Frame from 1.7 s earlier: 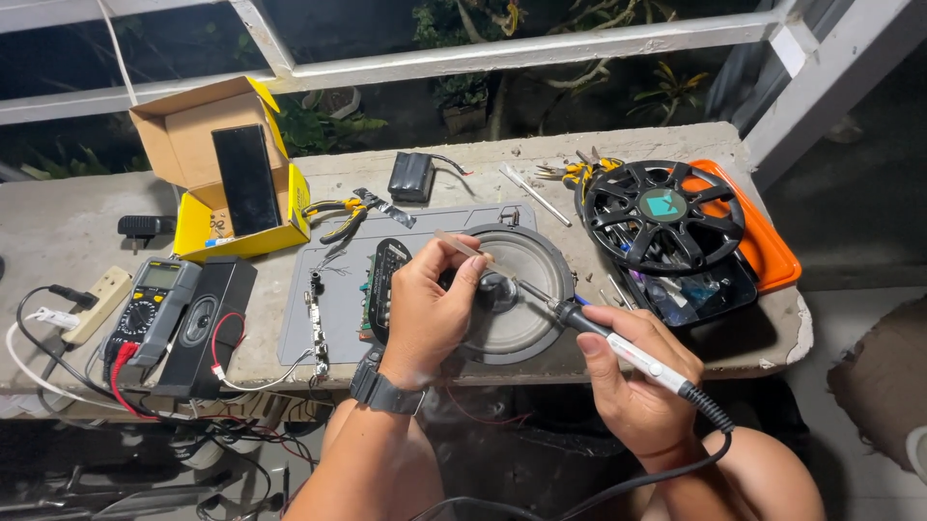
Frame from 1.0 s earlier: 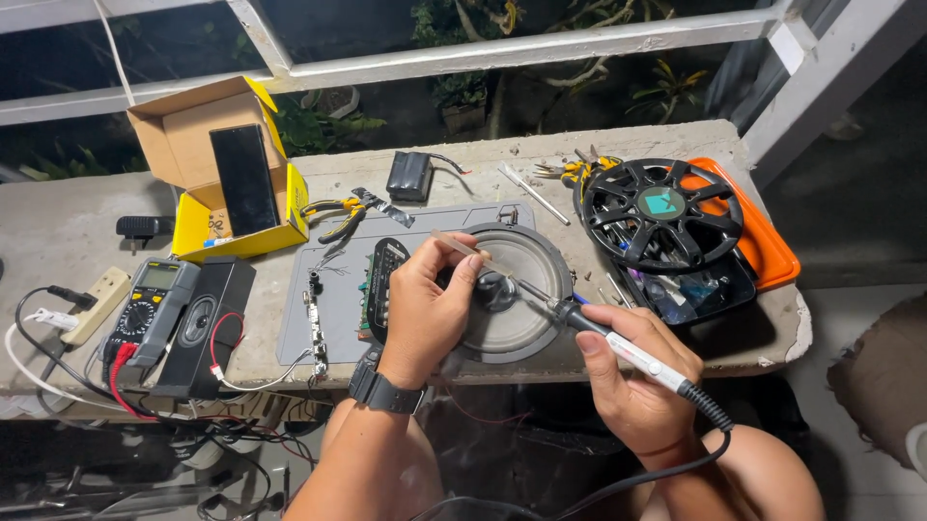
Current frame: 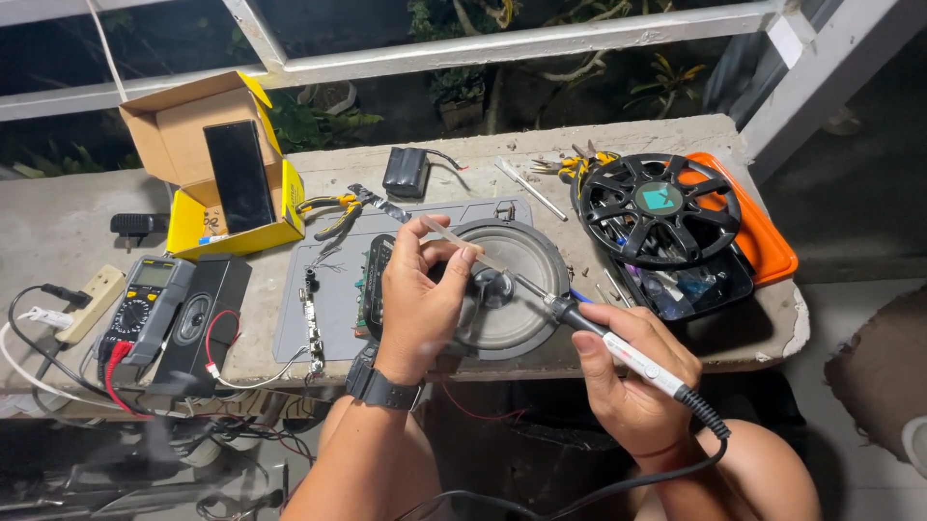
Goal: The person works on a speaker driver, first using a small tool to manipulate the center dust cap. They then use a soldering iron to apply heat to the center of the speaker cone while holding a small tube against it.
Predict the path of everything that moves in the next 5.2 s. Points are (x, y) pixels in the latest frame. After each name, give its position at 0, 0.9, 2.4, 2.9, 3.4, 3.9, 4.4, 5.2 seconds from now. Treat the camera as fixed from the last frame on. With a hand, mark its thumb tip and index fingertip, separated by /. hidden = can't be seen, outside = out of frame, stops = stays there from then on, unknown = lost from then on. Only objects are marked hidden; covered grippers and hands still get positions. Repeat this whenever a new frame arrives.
black and white soldering iron: (601, 334) (605, 337) (646, 344) (658, 351) (634, 336) (639, 335) (642, 337) (646, 338)
translucent hot glue stick: (455, 240) (455, 240) (465, 240) (501, 257) (503, 273) stops
left hand: (468, 250)/(448, 224) (469, 253)/(448, 230) (477, 256)/(477, 235) (495, 265)/(514, 247) (489, 271)/(514, 257) stops
right hand: (581, 334)/(586, 309) (584, 334)/(586, 310) (638, 345)/(642, 314) (650, 352)/(657, 319) (618, 335)/(628, 305) (619, 338)/(631, 302) (625, 340)/(633, 305) (626, 342)/(634, 305)

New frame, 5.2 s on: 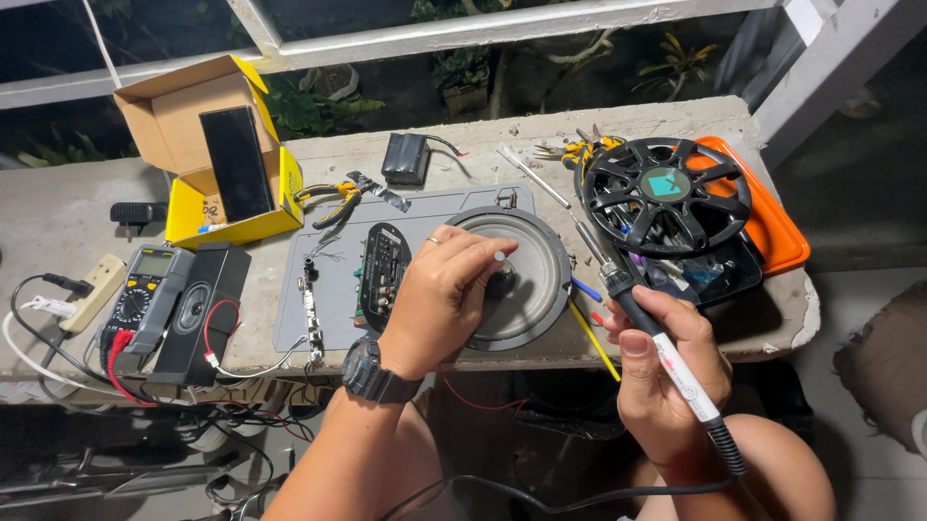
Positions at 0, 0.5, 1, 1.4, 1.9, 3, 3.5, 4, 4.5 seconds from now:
translucent hot glue stick: (501, 260) (499, 259) (500, 258) (501, 258) (503, 258) (512, 244) stops
left hand: (491, 257)/(513, 246) (491, 258)/(514, 247) (488, 257)/(513, 247) (490, 257)/(514, 247) (488, 258)/(514, 247) (506, 251)/(522, 234) stops

